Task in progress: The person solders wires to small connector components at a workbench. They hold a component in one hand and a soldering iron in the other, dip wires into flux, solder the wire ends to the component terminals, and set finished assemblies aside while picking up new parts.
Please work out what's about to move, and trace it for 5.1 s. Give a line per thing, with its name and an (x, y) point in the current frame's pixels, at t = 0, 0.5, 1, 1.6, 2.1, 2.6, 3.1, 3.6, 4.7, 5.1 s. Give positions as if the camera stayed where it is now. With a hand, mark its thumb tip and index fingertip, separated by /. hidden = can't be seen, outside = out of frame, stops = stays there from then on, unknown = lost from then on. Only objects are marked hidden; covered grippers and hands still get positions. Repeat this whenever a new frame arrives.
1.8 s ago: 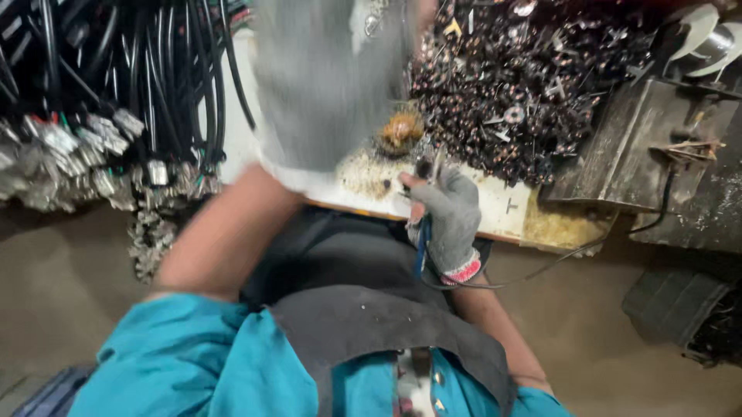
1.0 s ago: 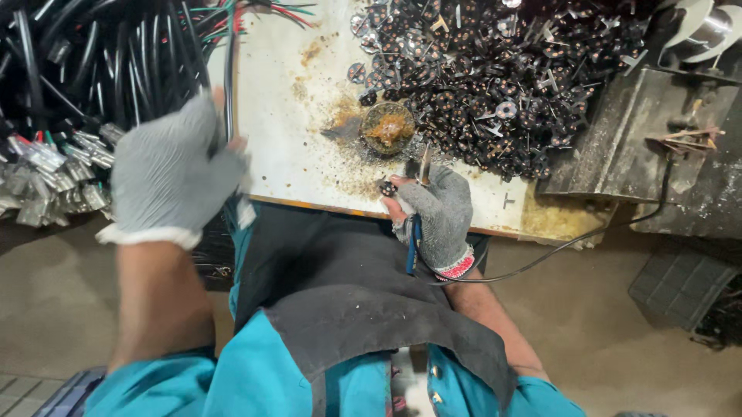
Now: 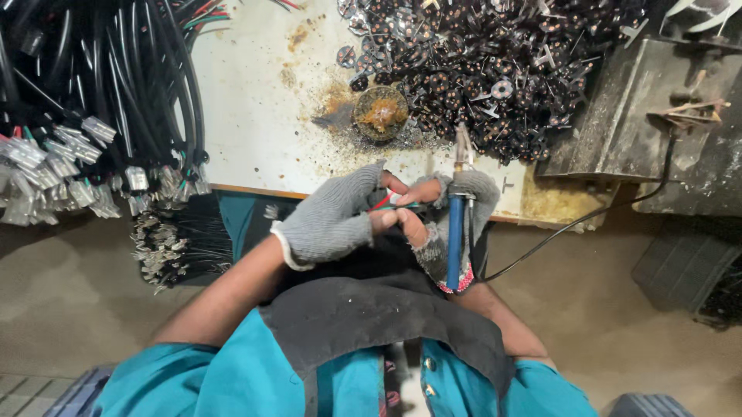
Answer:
blue-handled soldering iron: (457, 211) (450, 206) (450, 204) (435, 199) (418, 205) (445, 208) (429, 239) (423, 241) (419, 246) (435, 232)
black cable with coloured wires and clear plug: (373, 205) (377, 202) (364, 191) (323, 128) (333, 129) (360, 186) (362, 186) (366, 188) stops
left hand: (393, 224)/(396, 194) (383, 209)/(382, 199) (384, 203)/(377, 192) (354, 139)/(343, 138) (362, 133)/(349, 131) (371, 192)/(364, 180) (372, 190)/(365, 181) (373, 191)/(365, 183) (376, 192)/(369, 179) (375, 190)/(369, 177)
right hand: (395, 210)/(405, 202) (407, 192)/(432, 174) (399, 196)/(406, 193) (403, 183)/(409, 172) (382, 193)/(391, 171) (423, 224)/(426, 177) (400, 230)/(413, 215) (402, 228)/(404, 212) (401, 228)/(404, 233) (413, 218)/(420, 204)

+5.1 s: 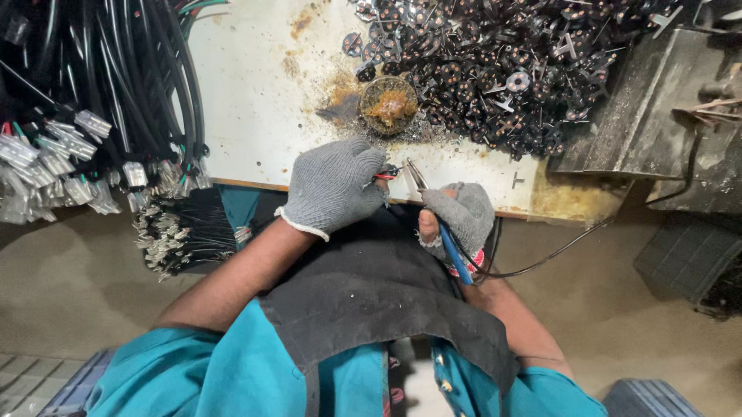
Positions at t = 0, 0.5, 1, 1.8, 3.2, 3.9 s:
blue-handled soldering iron: (442, 226) (432, 226) (452, 210) (453, 193) (452, 192) (451, 204)
black cable with coloured wires and clear plug: (376, 177) (375, 177) (375, 174) (382, 184) (326, 127) (333, 155)
small round black connector: (391, 170) (391, 170) (391, 170) (397, 175) (330, 65) (340, 90)
left hand: (380, 182)/(374, 169) (382, 181)/(378, 169) (381, 179)/(375, 167) (381, 192)/(376, 178) (354, 130)/(339, 125) (360, 161)/(344, 157)
right hand: (419, 212)/(426, 197) (405, 202)/(406, 194) (423, 200)/(440, 176) (399, 186)/(451, 162) (410, 176)/(418, 175) (410, 182)/(415, 179)

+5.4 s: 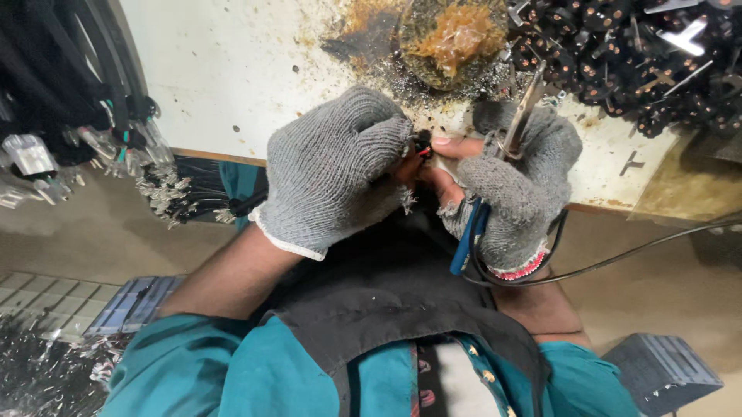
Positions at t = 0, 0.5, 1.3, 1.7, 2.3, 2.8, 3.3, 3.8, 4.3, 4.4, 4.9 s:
blue-handled soldering iron: (492, 185) (492, 229) (462, 232) (485, 242) (470, 231) (472, 233) (606, 177) (559, 164) (554, 170) (531, 172) (485, 182)
black cable with coloured wires and clear plug: (406, 156) (404, 150) (404, 153) (406, 152) (413, 155) (413, 152) (404, 149) (411, 145) (407, 145) (407, 145) (416, 144)
small round black connector: hidden hidden hidden hidden hidden hidden hidden (479, 118) (480, 129) (473, 141) (470, 124)
left hand: (408, 175)/(402, 141) (407, 163)/(402, 133) (408, 162)/(410, 126) (410, 162)/(409, 131) (413, 179)/(410, 140) (411, 173)/(413, 133) (413, 151)/(409, 131) (416, 143)/(414, 125) (416, 142)/(412, 124) (417, 142)/(413, 123) (417, 143)/(411, 131)
right hand: (439, 161)/(446, 151) (445, 238)/(468, 182) (443, 219)/(444, 221) (455, 220)/(463, 200) (449, 225)/(450, 212) (450, 221)/(453, 208) (557, 170)/(597, 99) (505, 111)/(525, 112) (483, 137)/(558, 128) (478, 150)/(496, 142) (449, 146)/(449, 146)

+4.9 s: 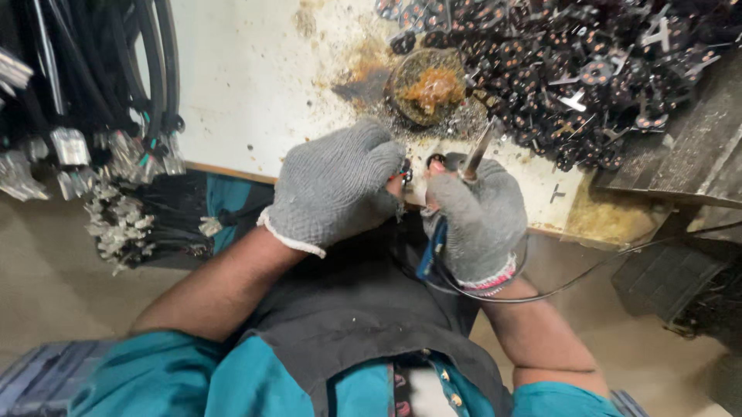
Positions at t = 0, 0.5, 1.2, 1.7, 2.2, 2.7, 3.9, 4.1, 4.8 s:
blue-handled soldering iron: (450, 208) (444, 202) (460, 212) (487, 205) (437, 202) (438, 201) (484, 243) (481, 258) (484, 219)
black cable with coloured wires and clear plug: (393, 178) (393, 177) (379, 188) (312, 176) (236, 93) outside (164, 36) stops
small round black connector: (406, 169) (405, 171) (407, 189) (404, 152) hidden hidden (175, 144) stops
small round black connector: (436, 162) (425, 150) (425, 162) (425, 171) (415, 168) stops
left hand: (394, 177)/(389, 167) (399, 180)/(388, 165) (387, 190)/(376, 176) (307, 187)/(303, 166) (416, 169)/(443, 148) (170, 30)/outside (400, 235)/(389, 224) (394, 230)/(391, 203) (396, 231)/(397, 218)
right hand: (420, 180)/(420, 179) (421, 163)/(422, 173) (397, 200)/(410, 168) (415, 188)/(441, 158) (426, 172)/(429, 170) (411, 173)/(417, 168) (416, 218)/(422, 213) (425, 231)/(438, 250) (415, 218)/(426, 209)

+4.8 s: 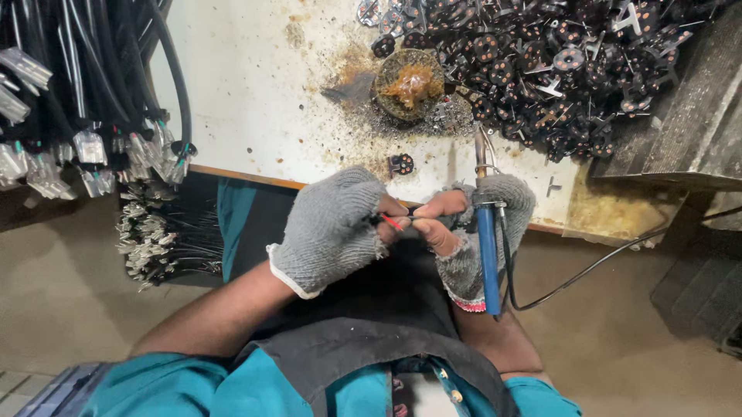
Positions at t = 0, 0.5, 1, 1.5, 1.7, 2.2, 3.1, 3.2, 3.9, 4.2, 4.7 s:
blue-handled soldering iron: (486, 220) (474, 217) (454, 210) (436, 210) (435, 205) (448, 231) (445, 257) (445, 257) (437, 256) (454, 261) (438, 260)
black cable with coloured wires and clear plug: (376, 219) (377, 213) (343, 113) (355, 122) (347, 161) (371, 191) (378, 194) (378, 194) (386, 193) stops
left hand: (395, 232)/(395, 218) (391, 226)/(387, 210) (370, 117)/(364, 109) (383, 121)/(374, 114) (373, 162)/(369, 154) (378, 199)/(377, 187) (382, 205)/(381, 187) (384, 204)/(381, 187) (389, 204)/(387, 181) stops
right hand: (416, 221)/(428, 213) (415, 217)/(436, 201) (412, 181)/(422, 172) (410, 191)/(408, 181) (393, 188)/(406, 165) (417, 239)/(438, 192) (421, 239)/(426, 223) (419, 240)/(423, 224) (417, 245)/(415, 235) (428, 242)/(436, 237) (413, 247)/(419, 250)

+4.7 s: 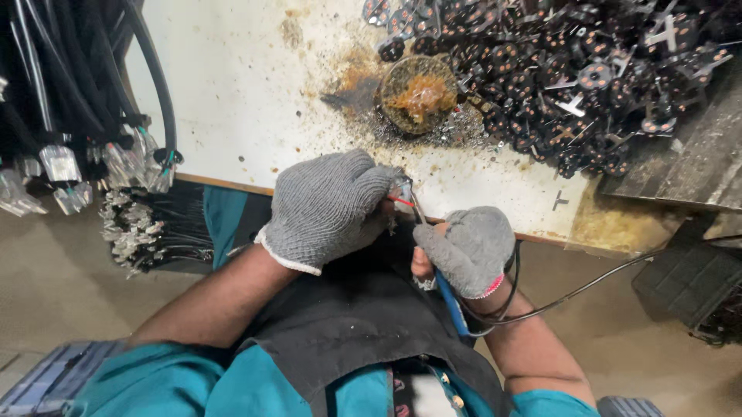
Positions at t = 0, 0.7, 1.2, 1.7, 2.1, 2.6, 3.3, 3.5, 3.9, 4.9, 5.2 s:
blue-handled soldering iron: (435, 261) (472, 231) (473, 201) (534, 239) (465, 218) (482, 222) (477, 211) (475, 210) (472, 213) (479, 226) (483, 210)
black cable with coloured wires and clear plug: (386, 198) (385, 189) (387, 191) (382, 206) (387, 194) (382, 198) (373, 203) (374, 202) (373, 200) (349, 126) (359, 139)
small round black connector: (402, 183) (402, 183) (400, 178) (405, 214) (404, 176) (412, 176) (407, 175) (407, 172) (405, 169) (377, 56) (379, 94)
left hand: (388, 209)/(390, 183) (385, 197)/(384, 185) (383, 198)/(389, 177) (380, 199)/(387, 189) (387, 201)/(382, 192) (392, 207)/(382, 190) (387, 216)/(381, 204) (390, 217)/(387, 206) (389, 218)/(384, 205) (385, 130)/(366, 123) (381, 159)/(362, 152)
right hand: (410, 246)/(416, 250) (437, 221)/(453, 203) (430, 195)/(462, 169) (468, 207)/(469, 202) (397, 225)/(436, 203) (410, 211)/(446, 200) (413, 210)/(475, 182) (414, 212)/(477, 180) (411, 214)/(473, 185) (431, 189)/(436, 185) (430, 182)/(440, 173)

